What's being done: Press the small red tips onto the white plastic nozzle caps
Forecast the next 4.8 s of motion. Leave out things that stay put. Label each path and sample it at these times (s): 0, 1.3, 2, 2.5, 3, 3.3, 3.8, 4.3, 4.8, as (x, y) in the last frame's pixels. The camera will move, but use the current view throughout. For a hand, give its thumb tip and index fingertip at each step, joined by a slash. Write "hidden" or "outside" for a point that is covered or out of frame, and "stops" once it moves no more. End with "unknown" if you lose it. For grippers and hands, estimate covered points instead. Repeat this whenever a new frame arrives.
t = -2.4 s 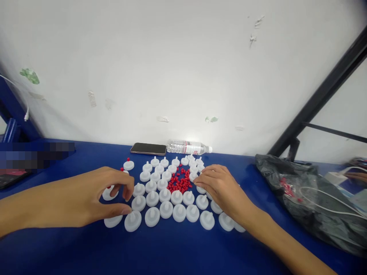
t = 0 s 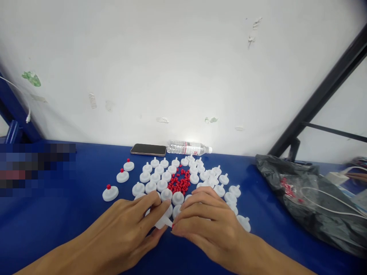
white plastic nozzle cap: (163, 221) hidden (113, 150) (123, 160) stops
white plastic nozzle cap: (152, 218) (152, 218) (152, 218) (152, 218) (152, 218) (156, 220) (151, 217) (154, 206) (159, 206)
small red tip: (173, 226) hidden (112, 143) (117, 148) (122, 155) stops

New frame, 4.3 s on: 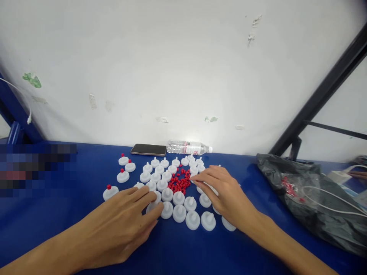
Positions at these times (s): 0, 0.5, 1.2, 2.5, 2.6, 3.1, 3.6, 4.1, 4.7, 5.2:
white plastic nozzle cap: (154, 205) (159, 206) (162, 221) (165, 242) (151, 202) (129, 167) (124, 172) (130, 176) stops
white plastic nozzle cap: (139, 186) (139, 186) (139, 186) (139, 186) (139, 186) (139, 186) (139, 186) (139, 186) (136, 189) (151, 226)
small red tip: hidden hidden hidden (170, 260) (154, 211) (131, 162) (125, 166) (130, 170) stops
left hand: (154, 217)/(163, 210) (156, 209)/(168, 198) (163, 230)/(170, 211) unknown
right hand: (198, 182)/(191, 182) (190, 214)/(180, 220) (182, 229)/(174, 234) outside/(157, 239) (175, 251)/(162, 225) (186, 240)/(179, 259) (181, 251)/(176, 265) (184, 239)/(178, 251) (198, 187)/(184, 185) (193, 197)/(190, 196)

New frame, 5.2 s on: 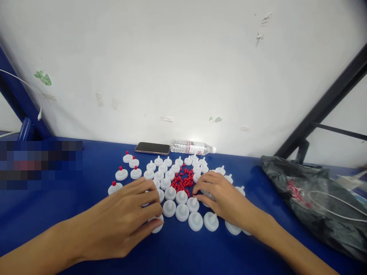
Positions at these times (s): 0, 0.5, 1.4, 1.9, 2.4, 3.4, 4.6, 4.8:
white plastic nozzle cap: (157, 223) (162, 229) (166, 213) (170, 223) (176, 244) (177, 242) (180, 256) (175, 237)
small red tip: hidden hidden (183, 213) (182, 224) (182, 258) (182, 262) (185, 273) (181, 256)
left hand: (160, 214)/(157, 223) (162, 232)/(170, 222) (163, 215)/(175, 204) (167, 226)/(177, 212) (167, 243)/(181, 233) (166, 237)/(182, 233) (176, 250)/(184, 242) (168, 236)/(179, 226)
right hand: (196, 197)/(194, 196) (199, 187)/(194, 187) (186, 217)/(175, 211) (184, 226)/(176, 224) (176, 265)/(169, 210) outside/(168, 211) unknown

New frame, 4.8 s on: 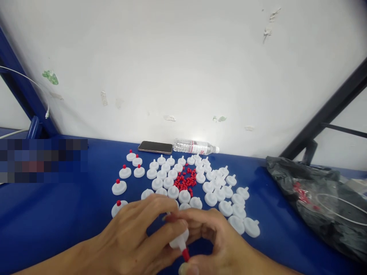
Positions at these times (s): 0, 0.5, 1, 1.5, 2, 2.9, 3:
white plastic nozzle cap: (179, 236) (140, 166) (136, 188) stops
white plastic nozzle cap: (147, 195) (147, 195) (147, 195) (147, 197) (159, 201) (167, 200) (169, 203)
small red tip: (186, 255) (144, 159) (136, 183) stops
small red tip: hidden hidden hidden hidden (195, 191) (195, 199) (191, 205)
left hand: (173, 235)/(183, 225) (144, 169)/(144, 160) (142, 188)/(148, 179) (149, 200)/(152, 195) (155, 204)/(170, 199) (162, 200)/(176, 190) (163, 204)/(178, 192)
right hand: outside/(165, 228) (189, 215)/(173, 217) (207, 190)/(197, 189) (200, 194)/(188, 190) (199, 193)/(196, 196) (198, 203)/(190, 198) (196, 208)/(187, 203)

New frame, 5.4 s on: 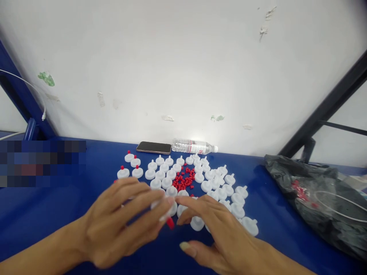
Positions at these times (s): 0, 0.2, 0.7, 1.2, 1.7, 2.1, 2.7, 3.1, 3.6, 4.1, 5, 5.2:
white plastic nozzle cap: (163, 209) (147, 170) (141, 184) (143, 187) (139, 191) stops
white plastic nozzle cap: (159, 196) (159, 196) (159, 196) (159, 196) (159, 196) (160, 195) (159, 204) (165, 201) (161, 190) (137, 176) (137, 205) (145, 216)
small red tip: (170, 223) (148, 164) (142, 178) (143, 181) hidden hidden hidden (139, 185) stops
small red tip: hidden hidden hidden hidden hidden hidden (201, 180) (175, 217) (175, 217) (175, 217) hidden hidden
left hand: (153, 206)/(167, 198) (148, 176)/(153, 165) (144, 184)/(141, 180) (146, 187)/(142, 185) (154, 186)/(157, 188) (158, 198)/(166, 197) (157, 209)/(162, 209) (153, 207)/(175, 195) (156, 196)/(170, 186) (142, 178)/(146, 174) (150, 202)/(153, 206) (170, 213)/(168, 218)
right hand: (182, 251)/(176, 204) (188, 231)/(176, 203) (191, 226)/(178, 210) (204, 185)/(194, 184) (197, 193)/(196, 194) (199, 190)/(197, 191) (204, 180)/(201, 180) (199, 199)/(189, 200) (192, 211)/(184, 212) (193, 211)/(184, 211) (191, 215)/(181, 212) (184, 233)/(176, 222)

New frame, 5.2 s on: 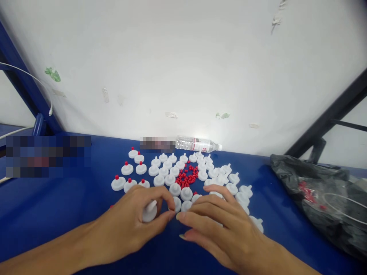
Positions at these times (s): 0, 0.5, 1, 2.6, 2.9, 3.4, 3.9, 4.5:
white plastic nozzle cap: (149, 212) (157, 223) (155, 216) (173, 231) (173, 234) (176, 237) (178, 240) hidden
small red tip: hidden hidden (186, 224) (179, 254) (180, 253) (181, 255) (183, 257) hidden
left hand: (173, 209)/(171, 214) (194, 234)/(182, 239) (184, 226)/(188, 223) (168, 234)/(196, 204) (169, 240)/(193, 230) unknown
right hand: (188, 230)/(180, 219) (185, 237)/(183, 229) (190, 223)/(191, 227) (174, 257)/(187, 234) (175, 266)/(182, 204) unknown

